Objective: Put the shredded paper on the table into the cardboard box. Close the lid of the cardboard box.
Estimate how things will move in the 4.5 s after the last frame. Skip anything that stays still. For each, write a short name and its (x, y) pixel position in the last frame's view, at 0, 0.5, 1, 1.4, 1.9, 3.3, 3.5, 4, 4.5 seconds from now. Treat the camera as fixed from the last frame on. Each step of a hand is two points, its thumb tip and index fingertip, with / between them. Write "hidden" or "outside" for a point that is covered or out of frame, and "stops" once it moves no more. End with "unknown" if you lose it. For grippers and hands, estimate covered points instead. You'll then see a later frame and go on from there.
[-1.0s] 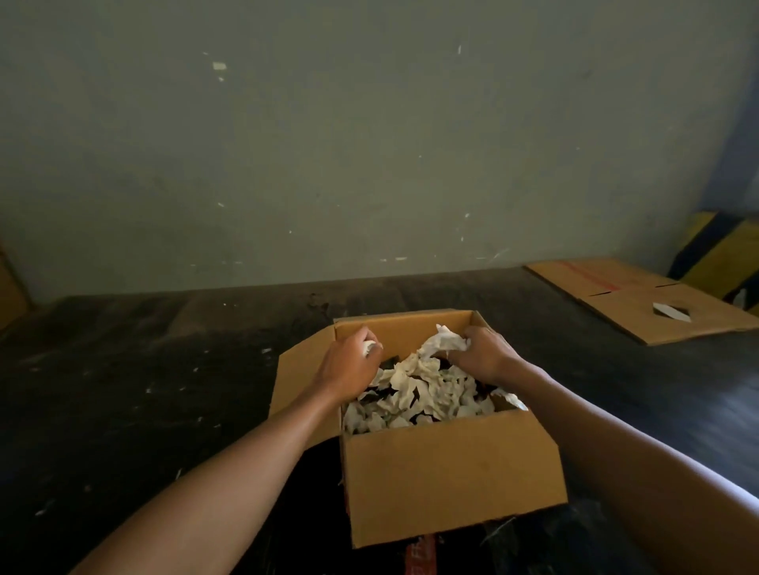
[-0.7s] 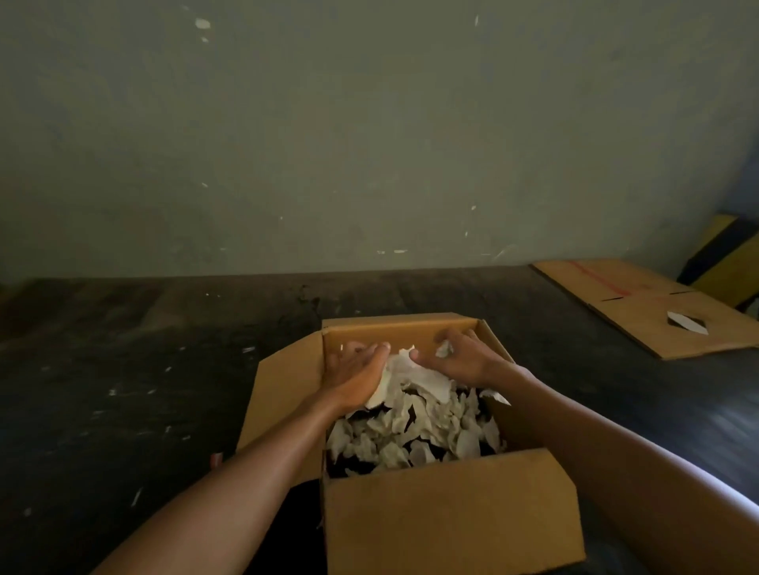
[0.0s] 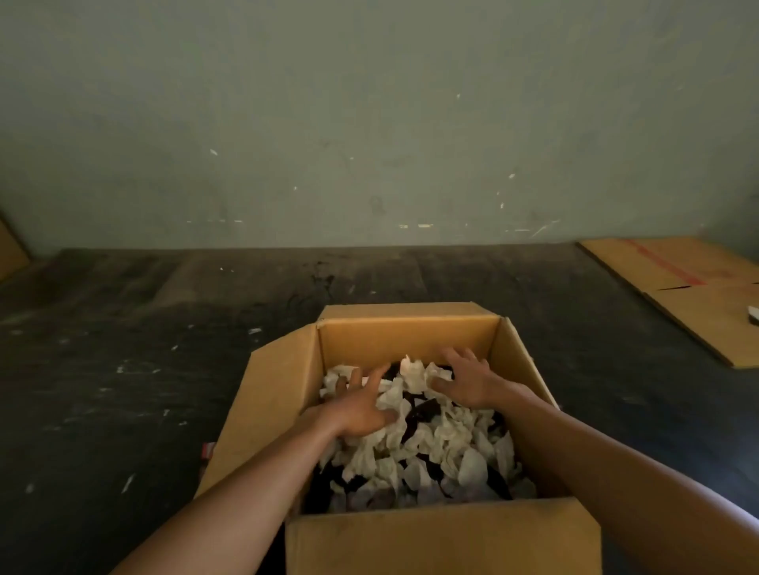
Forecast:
shredded white paper: (417, 439) (423, 436) (432, 432) (468, 462) (458, 532) stops
brown cardboard box with red print and white label: (421, 456) (421, 456) (421, 456) (421, 456) (411, 431) (423, 466) stops
left hand: (396, 415)/(387, 362) (416, 439)/(389, 398) (415, 466)/(391, 437) (398, 448)/(380, 424) (374, 448)/(372, 445) (220, 516)/(216, 477) (345, 506)/(321, 454) (395, 526)/(376, 507) (183, 436)/(279, 433)
right hand: (431, 379)/(435, 344) (414, 411)/(413, 390) (438, 479)/(420, 427) (461, 394)/(447, 379) (574, 437)/(572, 456) (534, 544)/(503, 492) (567, 525)/(534, 485) (600, 542)/(576, 481) (608, 491)/(591, 468)

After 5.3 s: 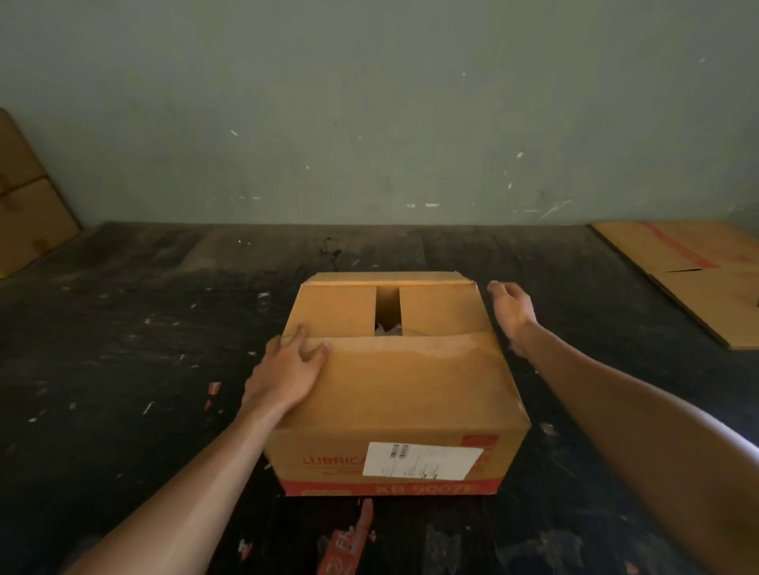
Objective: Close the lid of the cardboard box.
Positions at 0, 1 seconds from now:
left hand: (328, 340)/(303, 319) (330, 340)/(266, 298)
right hand: (492, 282)/(489, 284) (473, 304)/(468, 290)

